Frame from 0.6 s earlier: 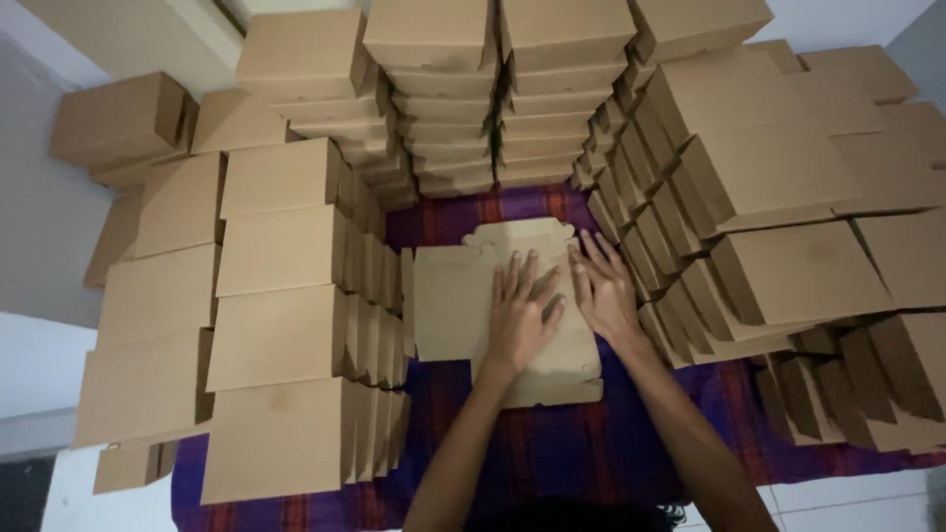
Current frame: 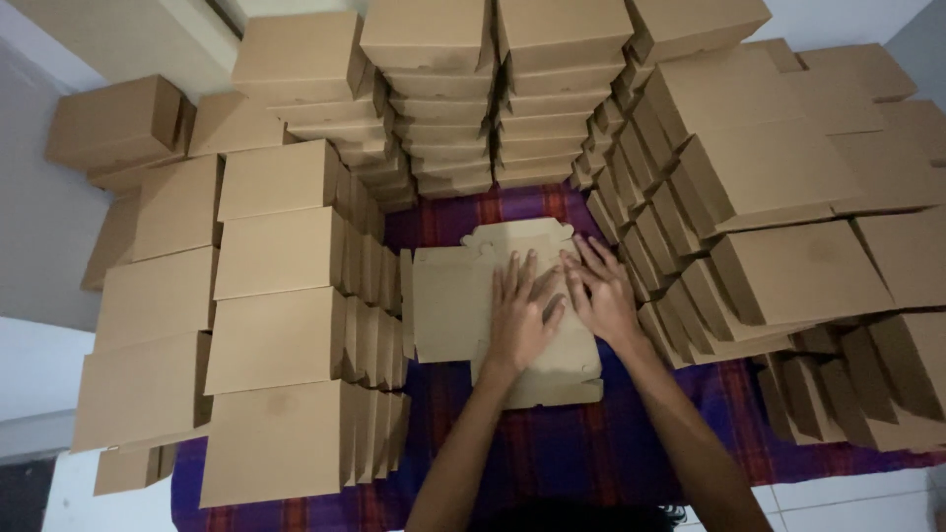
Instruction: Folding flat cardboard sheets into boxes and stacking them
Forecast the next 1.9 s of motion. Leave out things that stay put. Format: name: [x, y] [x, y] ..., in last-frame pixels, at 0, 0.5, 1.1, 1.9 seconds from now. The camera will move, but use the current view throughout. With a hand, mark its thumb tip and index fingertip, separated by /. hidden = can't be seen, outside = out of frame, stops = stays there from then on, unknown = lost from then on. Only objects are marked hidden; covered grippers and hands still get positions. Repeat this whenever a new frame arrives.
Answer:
left hand: [563, 302]/[558, 268] [561, 301]/[512, 262] [494, 265]/[493, 259] [516, 272]/[521, 266]
right hand: [572, 273]/[560, 254] [568, 282]/[551, 264] [540, 269]/[547, 249] [537, 272]/[528, 257]

